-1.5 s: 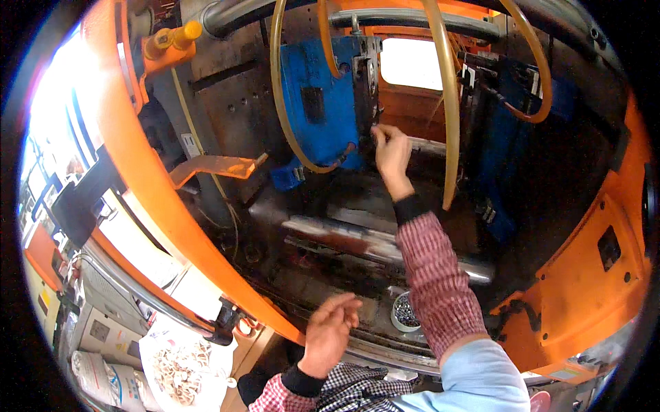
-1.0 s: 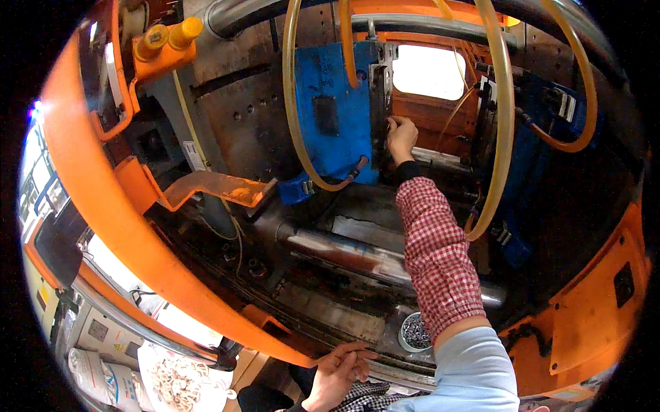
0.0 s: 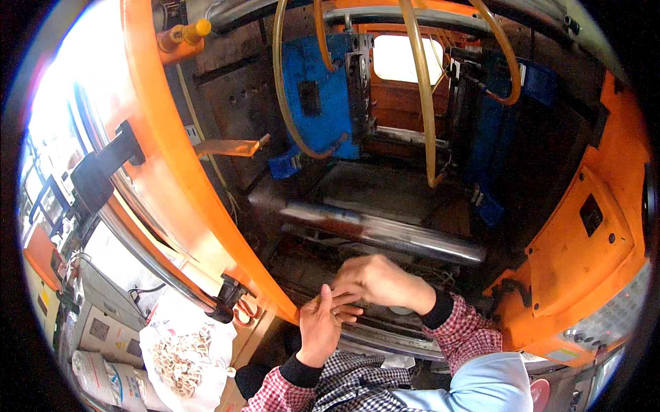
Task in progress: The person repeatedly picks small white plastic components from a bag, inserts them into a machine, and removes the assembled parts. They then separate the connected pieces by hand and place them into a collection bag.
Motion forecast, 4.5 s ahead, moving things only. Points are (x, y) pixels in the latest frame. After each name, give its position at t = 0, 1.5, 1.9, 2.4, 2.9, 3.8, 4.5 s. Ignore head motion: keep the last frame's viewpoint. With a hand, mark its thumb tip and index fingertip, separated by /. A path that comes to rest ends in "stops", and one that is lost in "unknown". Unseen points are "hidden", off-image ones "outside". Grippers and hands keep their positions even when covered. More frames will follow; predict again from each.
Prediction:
orange sliding machine door: (165, 170) (165, 170) (165, 170) (165, 170) (165, 170) (165, 170) (152, 148)
left hand: (322, 285)/(347, 291) (343, 311)/(358, 311) (327, 307)/(353, 320) (311, 304)/(348, 304) (304, 335)/(327, 333) (302, 350)/(309, 343) (231, 298)/(238, 300)
right hand: (343, 284)/(341, 280) (366, 98)/(371, 87) (336, 318)/(331, 306) (350, 199)/(348, 196) (369, 68)/(372, 68) (365, 78)/(365, 67) (300, 372)/(297, 366)

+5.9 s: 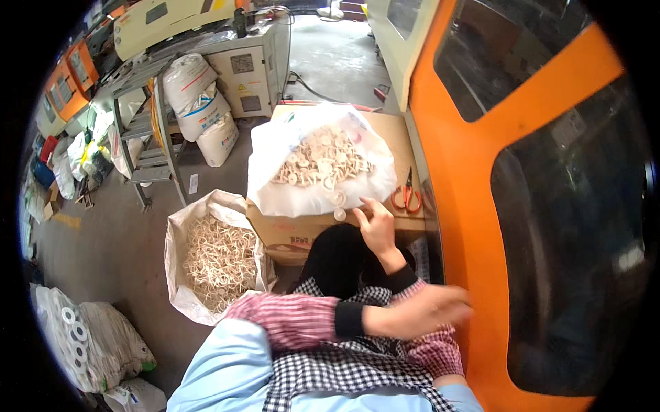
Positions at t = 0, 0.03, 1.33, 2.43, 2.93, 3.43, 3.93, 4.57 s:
white plastic runner with molded discs: (338, 203) (338, 203) (323, 288) (292, 246) (294, 246) (292, 230) (310, 239) (306, 254)
white plastic disc with stem: hidden hidden hidden (308, 258) (311, 262) (351, 163) hidden hidden
white plastic disc with stem: hidden hidden hidden hidden hidden (289, 217) (310, 232) (309, 255)
left hand: (478, 350)/(493, 330) (458, 316)/(464, 302) (308, 283)/(316, 271) (302, 258)/(303, 258) (298, 253)/(307, 258) (292, 237)/(294, 234) (308, 249)/(309, 242) (295, 250)/(308, 258)
right hand: (356, 216)/(361, 206) (351, 205)/(357, 195) (331, 258)/(328, 267) (314, 256)/(307, 249) (311, 266)/(310, 258) (332, 173)/(337, 177) (322, 232)/(308, 221) (318, 273)/(308, 259)

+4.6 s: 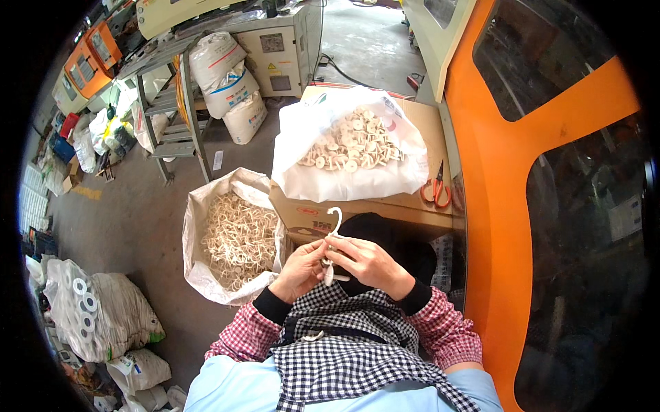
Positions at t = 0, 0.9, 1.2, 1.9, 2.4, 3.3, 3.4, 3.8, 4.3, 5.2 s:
white plastic runner with molded discs: (331, 244) (328, 235) (323, 228) (318, 219) (321, 228) (320, 230) (320, 228) (272, 249) hidden hidden
white plastic disc with stem: hidden (344, 247) (369, 166) hidden hidden hidden hidden hidden hidden hidden
white plastic disc with stem: hidden (345, 272) (340, 240) (352, 237) (347, 255) (350, 251) (354, 248) (384, 220) (385, 219) (355, 251)
left hand: (320, 238)/(333, 248) (327, 236)/(330, 241) (318, 228)/(320, 229) (323, 226)/(328, 226) (336, 243)/(328, 232) (317, 236)/(330, 245) (328, 245)/(335, 248) (273, 266)/(275, 259) (200, 231)/(193, 235) (353, 263)/(355, 239)
right hand: (342, 265)/(333, 249) (349, 237)/(350, 244) (362, 165)/(361, 177) (347, 246)/(350, 213) (345, 259)/(347, 237) (357, 254)/(355, 241) (358, 247)/(360, 250) (388, 217)/(379, 227) (390, 217)/(379, 226) (363, 250)/(359, 257)

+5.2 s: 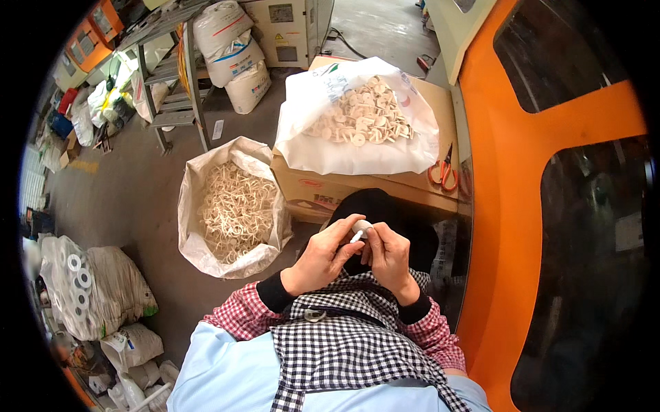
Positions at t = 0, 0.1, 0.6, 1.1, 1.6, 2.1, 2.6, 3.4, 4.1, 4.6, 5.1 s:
orange sliding machine door: (552, 131) (552, 131) (552, 131) (552, 131) (552, 131) (593, 310) (578, 158) (588, 118) stops
white plastic runner with molded discs: hidden hidden hidden hidden hidden hidden hidden hidden (639, 272) (629, 247) (617, 279)
left hand: (358, 242)/(362, 217) (359, 244)/(362, 220) (356, 233)/(359, 224) (344, 102)/(361, 106) outside outside (557, 274)/(561, 261) (525, 287)/(529, 278) (501, 294)/(503, 299) (434, 265)/(424, 279) (416, 258)/(413, 268)
right hand: (369, 229)/(364, 236) (368, 230)/(363, 236) (361, 228)/(363, 233) (388, 241)/(390, 237) (397, 285)/(400, 278) (412, 314)/(416, 306) (476, 347)/(478, 342) (503, 337)/(505, 334) (566, 298)/(565, 295) (628, 268)/(626, 265) (616, 299)/(616, 294)

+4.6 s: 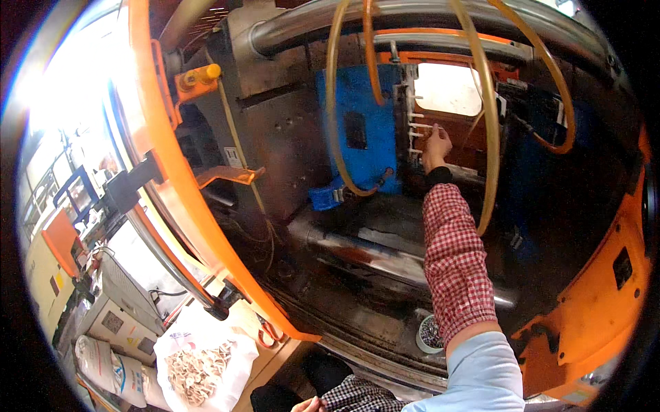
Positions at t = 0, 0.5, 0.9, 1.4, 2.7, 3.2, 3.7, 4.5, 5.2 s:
white plastic runner with molded discs: (416, 125) (434, 162) (246, 387) (247, 375) stops
left hand: (316, 394)/(323, 406) (305, 402)/(313, 407) outside (305, 363)/(320, 373) (338, 337)/(353, 340) (335, 308)/(352, 319) (333, 306)/(348, 315) (339, 332)/(341, 345) (348, 286)/(361, 300)
right hand: (439, 125)/(437, 126) (458, 161)/(454, 159) (246, 375)/(243, 368) (319, 373)/(318, 367) (420, 156)/(421, 148) (348, 317)/(349, 310) (412, 178)/(412, 174) (417, 132)/(422, 124) (400, 170)/(397, 161)

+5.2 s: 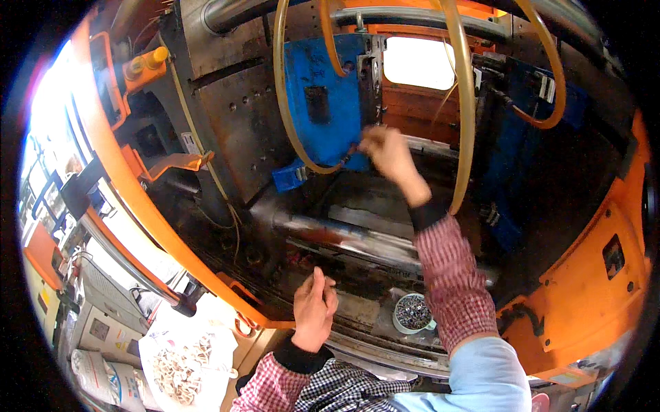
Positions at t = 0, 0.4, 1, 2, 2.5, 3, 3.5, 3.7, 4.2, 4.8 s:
orange sliding machine door: (119, 206) (119, 206) (119, 206) (119, 206) (119, 206) (119, 206) (119, 206) (119, 206) (109, 189) (118, 194)
small metal insert pin: hidden hidden hidden hidden (441, 290) (390, 210) hidden hidden hidden hidden
left hand: (316, 270)/(331, 284) (326, 248)/(347, 260) (320, 291)/(340, 298) (318, 296)/(341, 312) (417, 289)/(421, 299) (388, 311)/(378, 285) (169, 284)/(156, 274) (175, 281)/(157, 273) (184, 286)/(165, 278) (250, 325)/(233, 312)
right hand: (366, 145)/(363, 135) (343, 247)/(342, 239) (389, 85)/(393, 86) (338, 293)/(339, 283) (447, 295)/(448, 288) (398, 216)/(399, 209) (386, 70)/(388, 70) (384, 67)/(387, 68) (381, 81)/(379, 69) (302, 411)/(294, 406)

